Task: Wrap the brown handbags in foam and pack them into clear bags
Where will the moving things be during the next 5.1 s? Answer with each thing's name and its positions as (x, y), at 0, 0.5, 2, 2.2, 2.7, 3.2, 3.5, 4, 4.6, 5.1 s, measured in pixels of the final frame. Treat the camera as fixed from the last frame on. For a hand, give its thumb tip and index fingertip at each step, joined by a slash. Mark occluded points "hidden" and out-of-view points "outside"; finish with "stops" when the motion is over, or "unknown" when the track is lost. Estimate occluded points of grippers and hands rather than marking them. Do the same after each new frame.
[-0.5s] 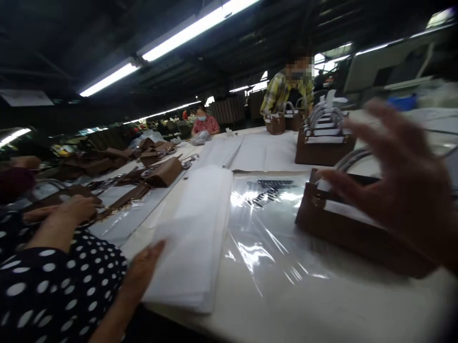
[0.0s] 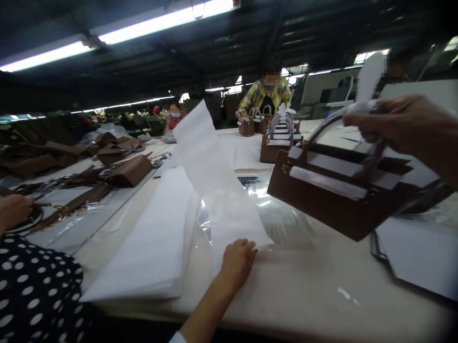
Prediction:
single white foam sheet: (218, 186) (248, 265) (231, 182) (220, 170) (220, 165) (231, 178) (236, 193) (241, 205) (249, 254) (208, 199)
brown handbag: (336, 191) (279, 218) (249, 237) (249, 237) (249, 237) (249, 237) (251, 244) (253, 245) (245, 237) (238, 227)
left hand: (255, 250)/(257, 242) (258, 287)/(263, 283) (187, 181)/(182, 176) (193, 150)/(183, 155) (215, 149)/(208, 142) (225, 220)/(225, 210) (240, 205)/(229, 190) (243, 226)/(244, 237) (246, 336)/(239, 321) (240, 288)/(242, 290)
right hand: (341, 123)/(349, 131) (275, 157)/(274, 158) (231, 154)/(230, 156) (223, 148)/(218, 147) (225, 158)/(215, 147) (245, 179)/(240, 181) (244, 185)/(233, 188) (259, 196)/(254, 174) (252, 188)/(250, 193) (252, 180)/(251, 186)

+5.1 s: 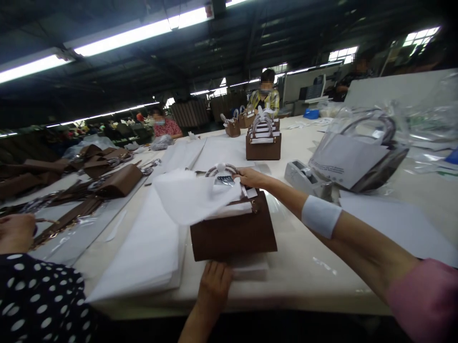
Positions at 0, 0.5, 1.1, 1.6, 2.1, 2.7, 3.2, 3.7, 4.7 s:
single white foam sheet: (197, 198) (246, 195) (244, 182) (261, 201) (255, 219) (257, 219) (253, 220) (251, 219) hidden
brown handbag: (233, 224) (256, 241) (246, 253) (239, 252) (233, 246) (231, 244) (231, 245) (232, 248) hidden
left hand: (230, 270)/(232, 272) (251, 243)/(253, 246) (235, 176)/(227, 167) (268, 204)/(274, 204) (265, 231)/(271, 217) (272, 242)/(279, 230) (268, 258)/(282, 240) (270, 255)/(283, 240) unknown

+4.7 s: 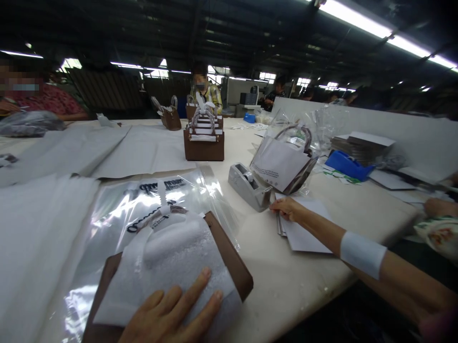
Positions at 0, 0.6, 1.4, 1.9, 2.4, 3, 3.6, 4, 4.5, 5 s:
single white foam sheet: hidden (166, 274) (168, 278) (171, 280) (174, 289) (174, 299) (156, 320) (169, 302) stops
brown handbag: hidden (163, 297) (166, 298) (168, 301) (178, 297) (180, 305) (164, 324) (172, 312) stops
piece of clear tape: (270, 204) (219, 305) (222, 326) hidden hidden hidden hidden hidden hidden hidden
right hand: (270, 205)/(276, 206) (220, 296)/(231, 307) (241, 312)/(250, 311) (260, 333)/outside (244, 290)/(232, 284) (127, 320)/(113, 276) outside outside outside outside

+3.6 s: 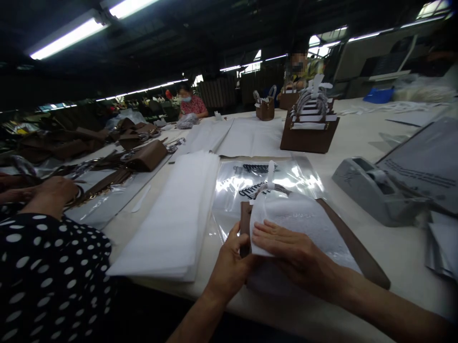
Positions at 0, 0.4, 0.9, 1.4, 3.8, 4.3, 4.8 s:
single white foam sheet: (297, 243) (300, 239) (299, 242) (298, 241) hidden (290, 242) (285, 233)
brown handbag: (304, 248) (303, 246) (303, 246) (300, 246) hidden (288, 246) (282, 242)
piece of clear tape: hidden hidden hidden hidden (425, 202) (326, 278) (267, 267)
left hand: (264, 250)/(266, 244) (260, 248)/(255, 254) (251, 245)/(250, 237) (249, 281)/(262, 268) unknown
right hand: (273, 254)/(251, 240) (278, 267)/(253, 256) (267, 287)/(252, 261) (293, 307)/(289, 294) (427, 210)/(438, 214) (340, 262)/(334, 278) (268, 255)/(270, 277)

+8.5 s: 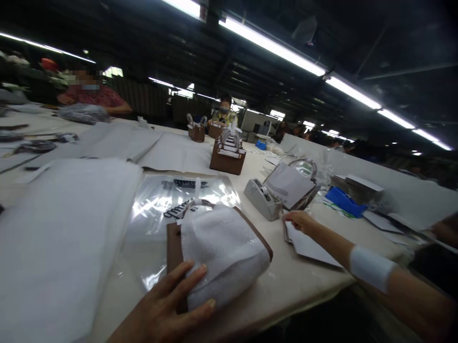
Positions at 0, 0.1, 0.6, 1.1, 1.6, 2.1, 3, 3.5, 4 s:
single white foam sheet: (223, 252) (223, 246) (222, 242) (220, 241) (222, 249) (226, 243) (222, 244) (222, 241) (224, 240)
brown handbag: (218, 255) (221, 250) (219, 251) (217, 250) (220, 254) (223, 249) (221, 251) (221, 248) (222, 246)
piece of clear tape: (282, 216) (282, 211) (216, 287) (212, 288) (215, 291) (217, 283) (216, 280) (210, 277) (213, 280)
left hand: (185, 301)/(212, 301) (186, 306)/(211, 302) (193, 312)/(213, 301) (192, 310)/(215, 298) (193, 316)/(206, 272) (194, 315)/(210, 280) (196, 324)/(208, 277) (196, 323)/(207, 277) (197, 324)/(208, 293)
right hand: (285, 206)/(284, 211) (282, 211)/(284, 213) (209, 273)/(219, 283) (213, 285)/(215, 286) (233, 317)/(236, 315) (235, 285)/(222, 284) (237, 288)/(221, 292) (223, 278)/(214, 282) (230, 284)/(217, 288)

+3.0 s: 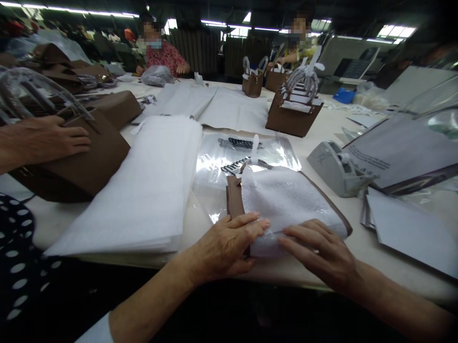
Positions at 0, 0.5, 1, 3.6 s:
left hand: (254, 261)/(270, 230) (253, 260)/(268, 230) (254, 262)/(266, 242) unknown
right hand: (299, 250)/(283, 247) (284, 236)/(275, 237) (291, 244)/(278, 243) unknown

